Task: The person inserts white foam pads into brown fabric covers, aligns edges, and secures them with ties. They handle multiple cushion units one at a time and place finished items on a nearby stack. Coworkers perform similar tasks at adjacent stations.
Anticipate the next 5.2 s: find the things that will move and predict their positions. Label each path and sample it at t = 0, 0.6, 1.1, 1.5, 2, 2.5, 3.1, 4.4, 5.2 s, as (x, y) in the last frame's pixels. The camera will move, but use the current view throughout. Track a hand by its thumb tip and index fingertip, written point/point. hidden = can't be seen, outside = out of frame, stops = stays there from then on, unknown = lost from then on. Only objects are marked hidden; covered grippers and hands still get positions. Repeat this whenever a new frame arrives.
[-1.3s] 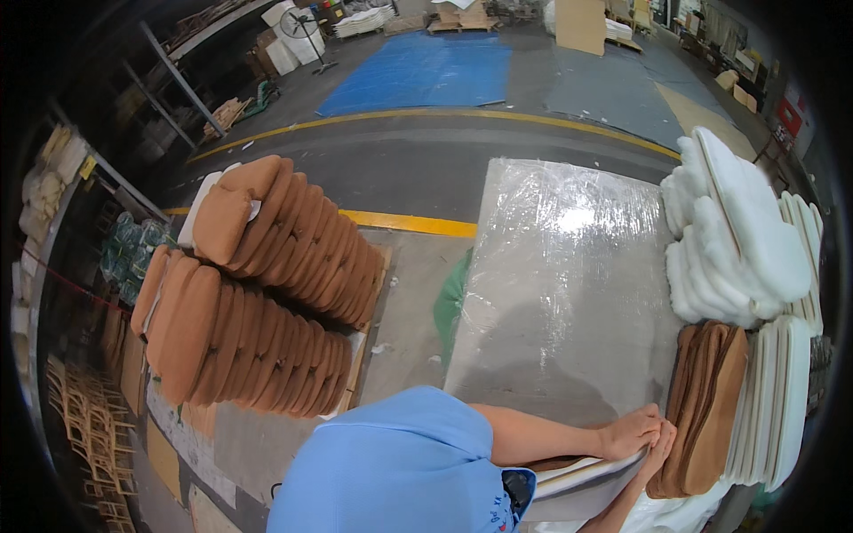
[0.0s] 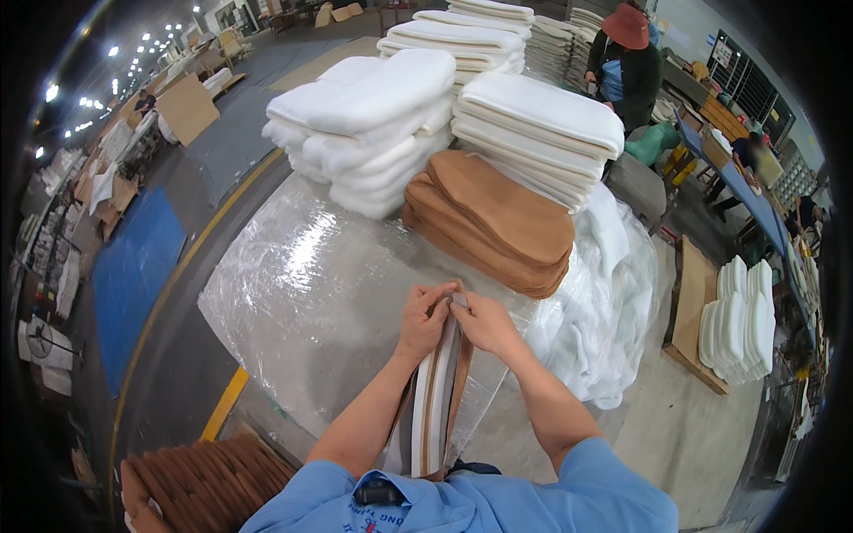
brown fabric cushion cover with foam pad: (432, 393) (452, 382) (431, 379) (406, 380) (425, 392) (425, 400) (365, 398) (361, 395) (382, 387)
left hand: (446, 300)/(453, 286) (457, 294)/(463, 296) (374, 456)/(378, 440) (336, 435)/(354, 423) (315, 399)/(337, 387) (323, 411)/(335, 388) (326, 281)/(345, 284) (365, 260)/(386, 270) (275, 320)/(285, 327)
right hand: (454, 306)/(463, 308) (475, 277)/(468, 282) (468, 266)/(462, 280) (484, 277)/(483, 285) (540, 350)/(533, 356) (549, 364)/(536, 370) (416, 454)/(412, 467) (336, 311)/(337, 312) (496, 429)/(476, 409)

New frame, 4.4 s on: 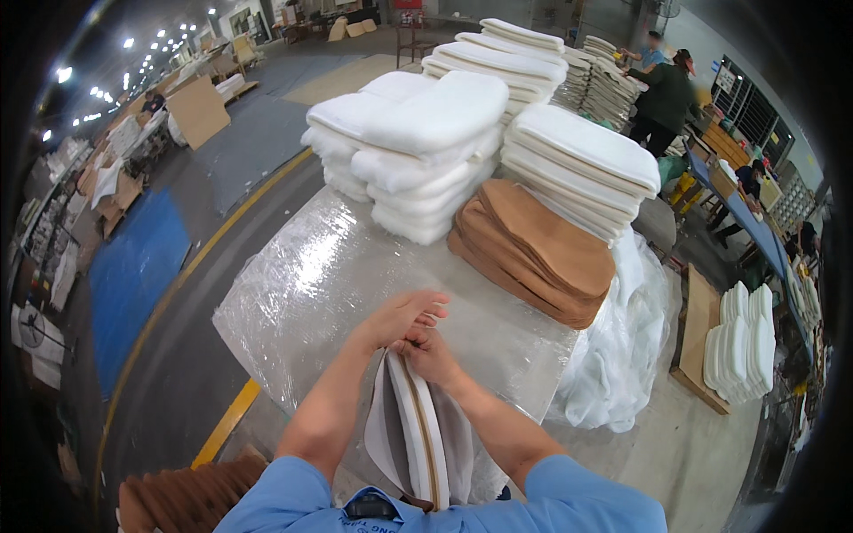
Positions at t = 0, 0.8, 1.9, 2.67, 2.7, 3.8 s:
brown fabric cushion cover with foam pad: (418, 429) (438, 419) (439, 463) (501, 443) (506, 442) (492, 479)
left hand: (426, 287)/(442, 298) (314, 350)/(325, 356) (315, 416)/(340, 415) (405, 402)/(413, 397) (420, 414)/(425, 411) (491, 459)/(482, 459)
right hand: (389, 341)/(388, 341) (550, 451)/(527, 434) (561, 444)/(529, 441) (520, 474)/(528, 442) (525, 472)/(533, 442) (506, 488)/(510, 475)

